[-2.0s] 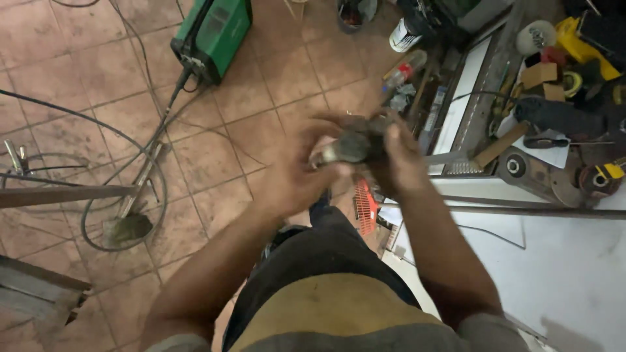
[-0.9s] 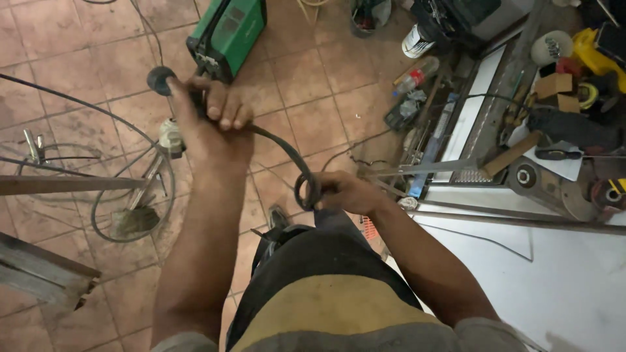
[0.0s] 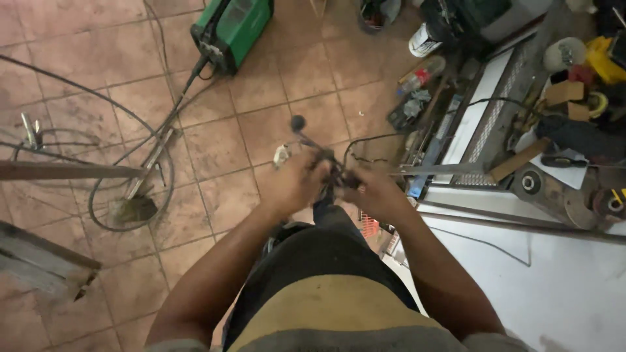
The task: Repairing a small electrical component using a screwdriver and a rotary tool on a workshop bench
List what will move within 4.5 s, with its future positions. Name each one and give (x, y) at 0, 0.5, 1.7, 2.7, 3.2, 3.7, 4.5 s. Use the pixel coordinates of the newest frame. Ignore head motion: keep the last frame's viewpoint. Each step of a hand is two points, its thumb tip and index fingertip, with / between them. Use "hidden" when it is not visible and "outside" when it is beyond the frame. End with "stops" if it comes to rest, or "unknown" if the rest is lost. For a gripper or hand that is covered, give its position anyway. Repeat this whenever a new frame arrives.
black power cords with plugs: (328, 168) (334, 167) (388, 183) (357, 168) (325, 151) hidden hidden
dark grey angle grinder: (585, 136) (585, 136) (585, 136) (585, 136) (585, 136) (585, 136) outside
wooden-handled hammer: (518, 159) (518, 159) (518, 159) (518, 159) (518, 159) (518, 159) (556, 145)
left hand: (325, 160)/(316, 157) (337, 159)/(333, 158) (311, 152)/(315, 153) (340, 187)/(334, 183) (319, 150)/(316, 136) (489, 142)/(493, 133) outside/(607, 121)
right hand: (336, 190)/(345, 191) (332, 184)/(337, 172) (453, 148)/(429, 153) (354, 228)/(351, 214) (386, 197)/(394, 174) (481, 161)/(482, 151) (568, 129)/(594, 143)

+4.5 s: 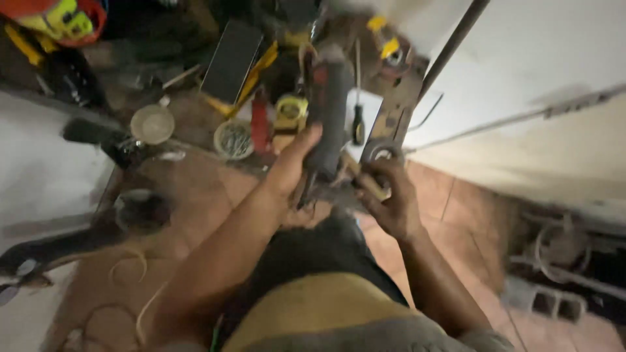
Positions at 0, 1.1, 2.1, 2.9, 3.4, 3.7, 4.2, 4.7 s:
dark grey angle grinder: (328, 112) (365, 139) (355, 113) (355, 121) (328, 109) (271, 54) (9, 148) outside
black and yellow screwdriver: (358, 110) (358, 110) (384, 105) (418, 116) (442, 124) (388, 126) (355, 112) (355, 112)
left hand: (333, 130)/(337, 139) (377, 179)/(376, 106) (375, 146)/(377, 86) (383, 148)/(388, 106) (353, 133)/(356, 86) (312, 117)/(281, 37) (5, 179)/outside outside
right hand: (358, 196)/(370, 166) (360, 162)/(384, 115) (392, 128)/(402, 117) unknown

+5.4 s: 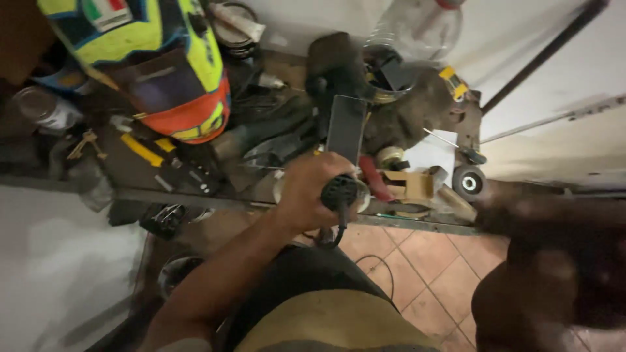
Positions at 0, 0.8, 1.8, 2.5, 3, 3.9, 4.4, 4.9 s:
dark grey angle grinder: (335, 191) (350, 185) (343, 185) (341, 193) (339, 191) (333, 182) (336, 200) (329, 208)
black and red screwdriver: (333, 166) (420, 197) (413, 192) (401, 209) (398, 207) (398, 193) (427, 221) (428, 250)
left hand: (364, 198)/(354, 189) (378, 189)/(380, 180) (369, 188)/(362, 168) (369, 190)/(367, 178) (365, 191)/(360, 171) (363, 183)/(342, 158) (366, 225)/(374, 200) (363, 227)/(365, 197)
right hand: (625, 234)/(603, 188) (418, 211)/(459, 202) (413, 237)/(459, 169) (432, 229)/(416, 228) (428, 249)/(427, 230) (406, 220)/(459, 209) (464, 265)/(443, 196) (467, 268)/(442, 243)

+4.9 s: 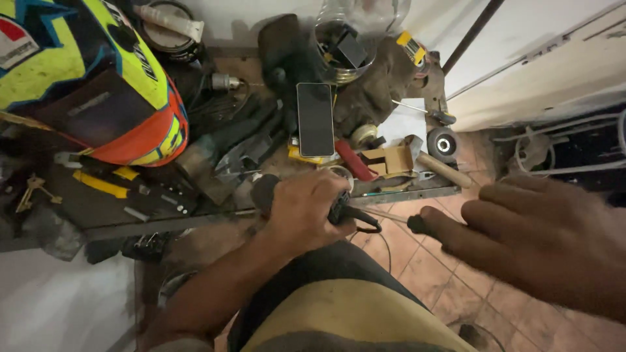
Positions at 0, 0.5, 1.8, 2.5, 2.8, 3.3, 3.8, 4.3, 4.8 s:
dark grey angle grinder: (313, 203) (306, 201) (334, 205) (318, 197) (321, 200) (314, 197) stops
black and red screwdriver: (419, 224) (421, 214) (411, 205) (413, 211) (406, 213) (401, 211) (394, 206) (395, 192) (396, 205)
left hand: (351, 214)/(346, 185) (352, 211)/(344, 180) (367, 204)/(348, 191) (337, 197)/(333, 174) (340, 201)/(336, 175) (336, 195)/(329, 169) (335, 198)/(325, 167) stops
right hand: (459, 235)/(431, 217) (456, 246)/(427, 205) (421, 241)/(431, 184) (449, 221)/(433, 215) (434, 242)/(427, 218) (437, 206)/(424, 217) (421, 231)/(407, 210) (412, 246)/(409, 148) (416, 229)/(437, 216)

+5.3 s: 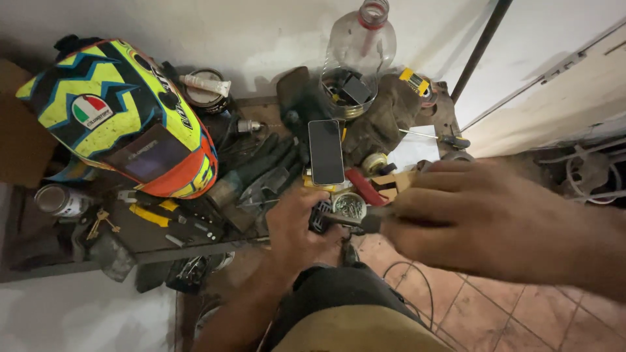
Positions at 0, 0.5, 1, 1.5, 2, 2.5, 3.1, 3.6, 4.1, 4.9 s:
dark grey angle grinder: (316, 217) (305, 211) (311, 219) (309, 216) (309, 216) (308, 216) (307, 216) (306, 215) (302, 215) (321, 190)
black and red screwdriver: (371, 224) (366, 221) (357, 213) (370, 210) (362, 222) (366, 212) (362, 223) (368, 211) (363, 210) (418, 157)
left hand: (341, 223)/(326, 197) (322, 214)/(316, 189) (328, 220)/(320, 197) (327, 221)/(318, 195) (326, 218)/(318, 195) (325, 220)/(317, 195) (324, 221)/(316, 196) (326, 218)/(315, 195) (321, 221)/(313, 195) (338, 201)/(314, 168)
right hand: (404, 217)/(390, 228) (394, 220)/(378, 235) (406, 261)/(350, 201) (390, 263)/(391, 171) (397, 243)/(374, 233) (398, 216)/(379, 206) (408, 232)/(383, 234) (400, 225)/(373, 202) (380, 226)/(400, 204) (425, 167)/(431, 155)

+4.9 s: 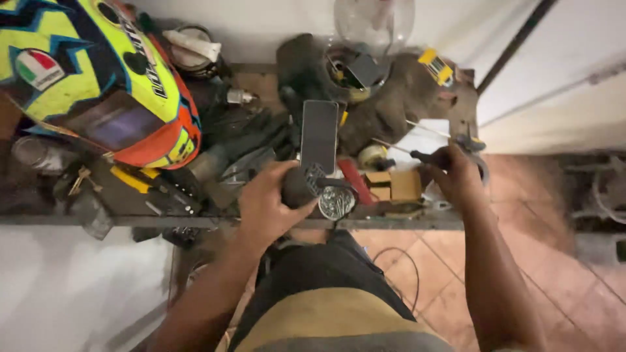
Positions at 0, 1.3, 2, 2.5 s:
dark grey angle grinder: (299, 186) (292, 163) (269, 169) (270, 178)
black and red screwdriver: (421, 156) (403, 158) stops
left hand: (316, 200)/(296, 160) (293, 210)/(267, 174) (260, 157)/(298, 157) (262, 164)/(289, 150)
right hand: (427, 168)/(436, 156) (331, 227)/(327, 192) (293, 250)/(292, 223) (290, 268)/(291, 238)

